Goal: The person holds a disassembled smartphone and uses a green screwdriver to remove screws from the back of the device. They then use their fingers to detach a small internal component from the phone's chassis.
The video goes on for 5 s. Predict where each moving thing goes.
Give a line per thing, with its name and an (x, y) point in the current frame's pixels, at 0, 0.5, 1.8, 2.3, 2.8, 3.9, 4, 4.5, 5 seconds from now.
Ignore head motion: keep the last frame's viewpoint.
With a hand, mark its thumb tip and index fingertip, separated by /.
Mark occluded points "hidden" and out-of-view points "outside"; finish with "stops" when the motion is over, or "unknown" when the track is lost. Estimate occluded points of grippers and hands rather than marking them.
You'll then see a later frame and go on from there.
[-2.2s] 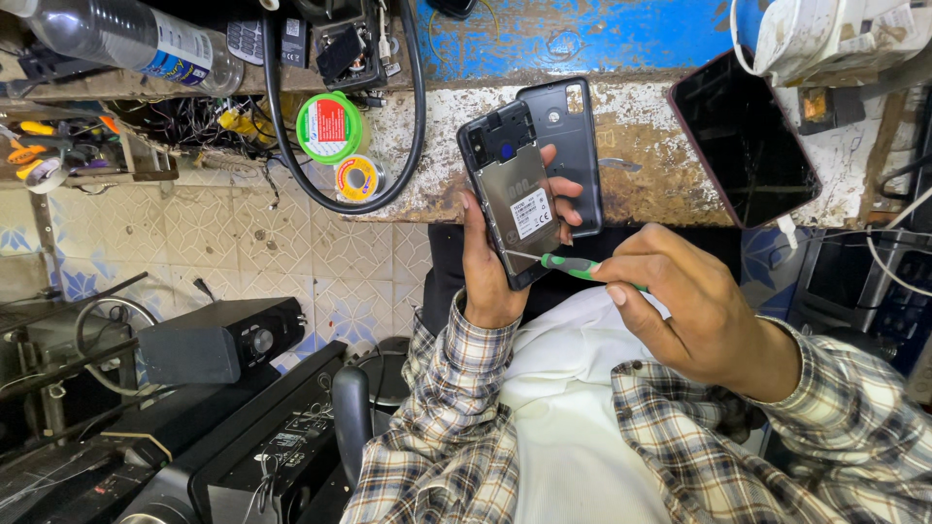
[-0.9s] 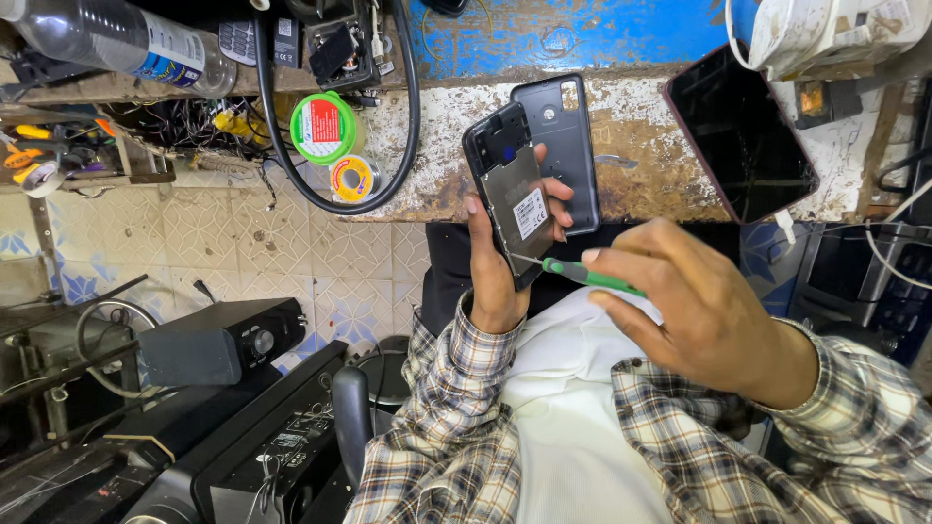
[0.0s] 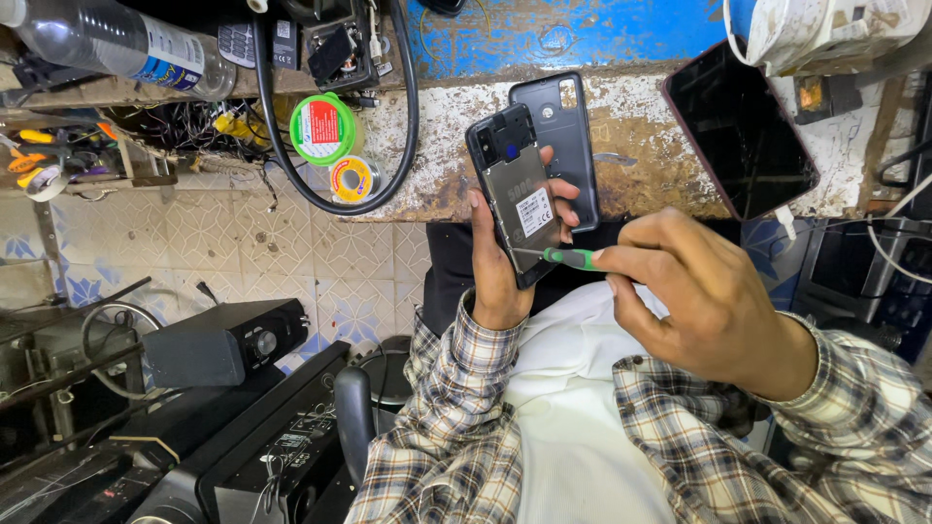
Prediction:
disassembled smartphone: (514, 195) (522, 195) (518, 206) (505, 202) (495, 197) (503, 196) (504, 196) (501, 199) (515, 210)
green screwdriver: (580, 259) (591, 267) (631, 226) (635, 246) (606, 238) (615, 241) (613, 240) (621, 235) (621, 186)
left hand: (473, 193)/(548, 153) (479, 192)/(558, 153) (495, 191)/(562, 169) (470, 196)/(552, 160) (454, 206)/(534, 152) (459, 196)/(542, 152) (459, 196)/(542, 152) (456, 197)/(540, 151) (483, 194)/(559, 168)
right hand: (615, 266)/(607, 253) (603, 278)/(602, 261) (651, 236)/(655, 228) (660, 252)/(660, 247) (628, 262)/(619, 244) (620, 263)/(629, 230) (634, 251)/(626, 228) (656, 247)/(651, 239) (654, 204)/(650, 193)

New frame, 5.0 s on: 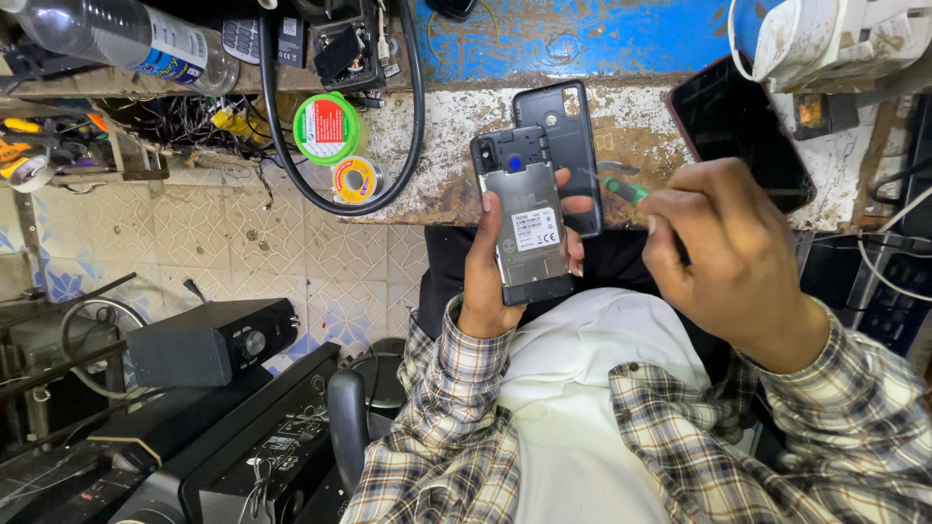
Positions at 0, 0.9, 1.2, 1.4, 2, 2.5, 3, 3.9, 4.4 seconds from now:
disassembled smartphone: (521, 214) (516, 208) (520, 208) (518, 210) (522, 213) (521, 213) (498, 215) (480, 209) (480, 207)
green screwdriver: (632, 194) (630, 121) stops
small black plastic cover plate: (537, 291) (542, 277) (546, 279) (544, 285) (545, 293) (550, 287) (548, 274) (548, 261) (548, 261)
left hand: (490, 197)/(566, 174) (463, 191)/(555, 162) (466, 193)/(555, 163) (466, 198)/(555, 164) (475, 201)/(558, 167) (516, 207)/(553, 166) (483, 205)/(532, 172) (487, 212)/(528, 201) (496, 217)/(501, 188)
right hand: (662, 212)/(658, 202) (630, 174)/(621, 158) (596, 211)/(603, 190) (564, 266)/(571, 254) (561, 275)/(558, 268) (571, 261)/(569, 262) (552, 288)/(550, 272) (547, 282)/(547, 269) (549, 275)/(552, 271)

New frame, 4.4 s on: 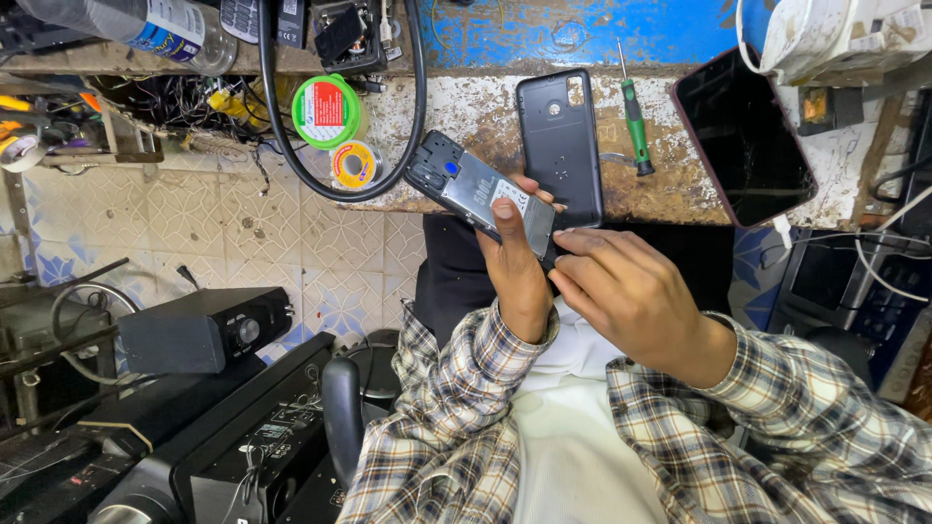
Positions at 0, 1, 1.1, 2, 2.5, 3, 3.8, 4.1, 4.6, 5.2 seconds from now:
disassembled smartphone: (484, 196) (493, 200) (496, 199) (509, 204) (506, 205) (507, 209) (524, 214) (525, 213) (514, 212) (522, 212)
left hand: (498, 207)/(504, 179) (546, 207)/(527, 181) (546, 204)/(535, 181) (510, 203)/(530, 172) (489, 201)/(524, 175) (472, 206)/(522, 171) (458, 212)/(550, 174) (460, 217)/(548, 174) (463, 227)/(528, 164) (470, 227)/(540, 170)
right hand: (552, 267)/(555, 263) (582, 251)/(562, 242) (578, 255)/(560, 249) (592, 245)/(567, 237) (589, 233)/(572, 233) (585, 243)/(577, 240) (598, 253)/(593, 245) (600, 252)/(593, 245) (599, 245)/(590, 239) (610, 246)/(597, 238)

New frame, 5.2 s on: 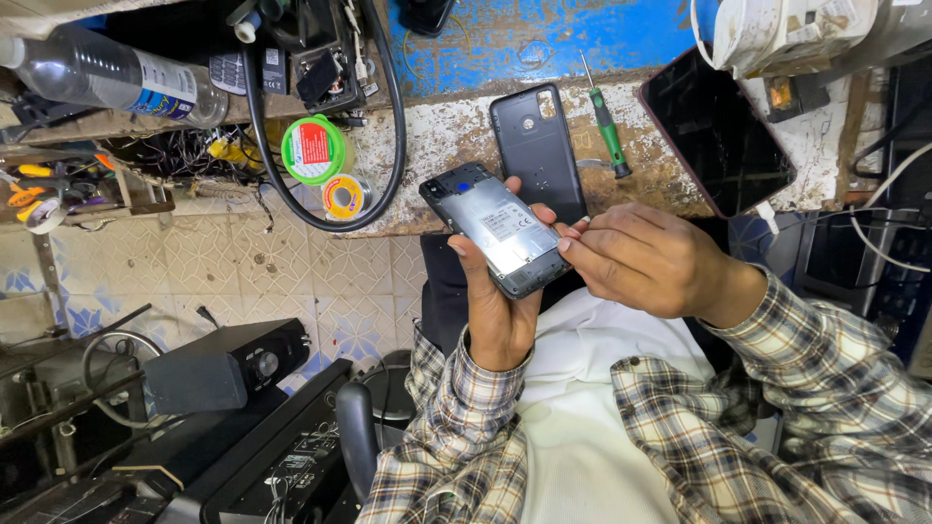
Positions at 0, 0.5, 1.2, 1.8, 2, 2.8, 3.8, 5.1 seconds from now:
disassembled smartphone: (495, 227) (499, 229) (509, 228) (505, 236) (509, 236) (512, 229) (492, 223) (433, 196)
small black plastic cover plate: (534, 275) (533, 278) (534, 292) (531, 323) (534, 324) (542, 305) (558, 253) (559, 164)
left hand: (448, 245)/(513, 184) (451, 238)/(519, 187) (449, 242)/(534, 178) (451, 249)/(540, 175) (461, 254)/(547, 177) (460, 242)/(546, 170) (440, 238)/(528, 171) (390, 200)/(489, 190)
right hand: (578, 251)/(564, 245) (581, 255)/(564, 249) (583, 275)/(570, 272) (585, 327)/(581, 323) (587, 328)/(582, 324) (586, 281)/(582, 276) (597, 254)/(596, 241) (583, 167)/(581, 170)

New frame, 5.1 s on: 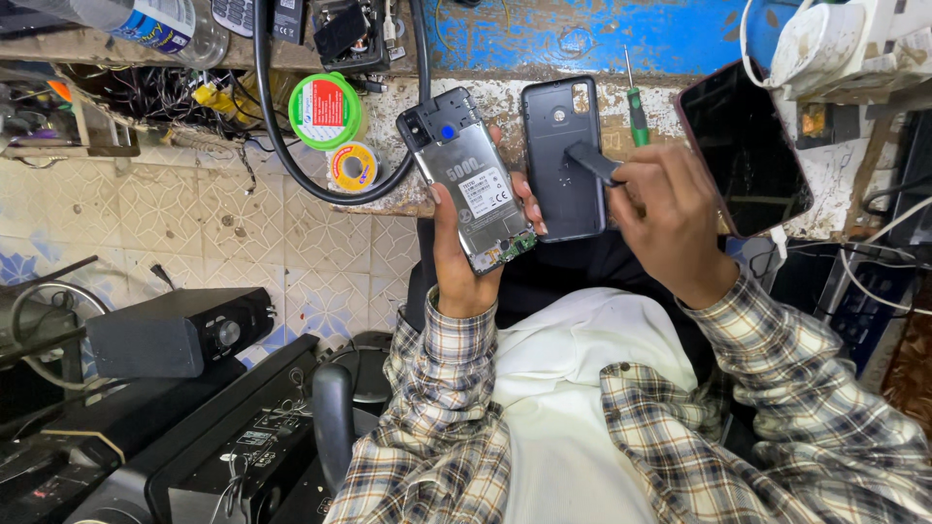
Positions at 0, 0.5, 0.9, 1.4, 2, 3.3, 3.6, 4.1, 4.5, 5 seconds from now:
disassembled smartphone: (467, 180) (470, 183) (475, 186) (470, 187) (468, 186) (488, 210) (488, 211) (490, 214) (480, 213) (453, 211)
small black plastic cover plate: (594, 163) (593, 183) (568, 201) (576, 209) (612, 185) (568, 161) stops
thin metal pry tool: (622, 166) (622, 166) (622, 166) (622, 166) (622, 166) (622, 166) (622, 166) (622, 166) (622, 166) (623, 199)
left hand: (421, 179)/(526, 182) (427, 177)/(526, 182) (431, 179)/(528, 182) (431, 180)/(521, 180) (432, 179)/(518, 179) (438, 215)/(521, 159) (442, 219)/(523, 162) (447, 220)/(522, 166) (433, 215)/(532, 182) (416, 216)/(469, 161)
right hand: (616, 169)/(616, 173) (617, 197)/(614, 208) (583, 220)/(581, 219) (585, 231)/(584, 231) (624, 197)/(635, 190) (558, 274)/(550, 260) (556, 277)/(546, 264) (558, 274)/(549, 262) (569, 247)/(565, 235) (626, 182)/(626, 180)

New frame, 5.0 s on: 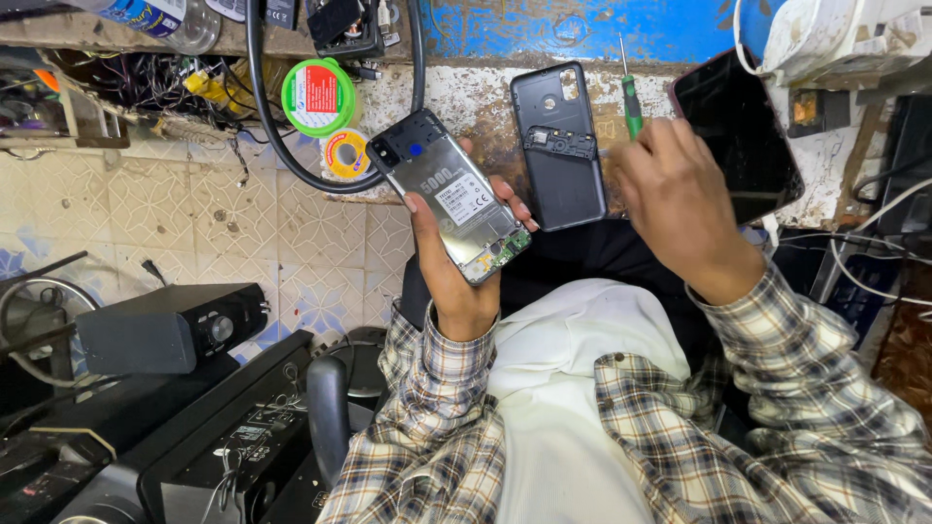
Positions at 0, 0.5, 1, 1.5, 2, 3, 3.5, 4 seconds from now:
disassembled smartphone: (449, 195) (440, 194) (477, 194) (507, 201) (515, 200) (520, 200) stops
thin metal pry tool: (618, 190) (619, 216) (626, 233) (573, 274) (571, 275) (570, 274) (567, 275) (578, 272)
left hand: (412, 200)/(465, 145) (404, 196)/(458, 149) (438, 202)/(507, 143) (487, 225)/(549, 151) (500, 219)/(574, 190) (498, 199)/(581, 206) (511, 203)/(589, 207) (496, 193)/(592, 203)
right hand: (622, 168)/(622, 166) (618, 223)/(629, 189) (635, 237)/(643, 231) (597, 278)/(593, 272) (596, 273)/(587, 263) (594, 270)/(591, 258) (586, 269)/(580, 260) (603, 265)/(586, 252)

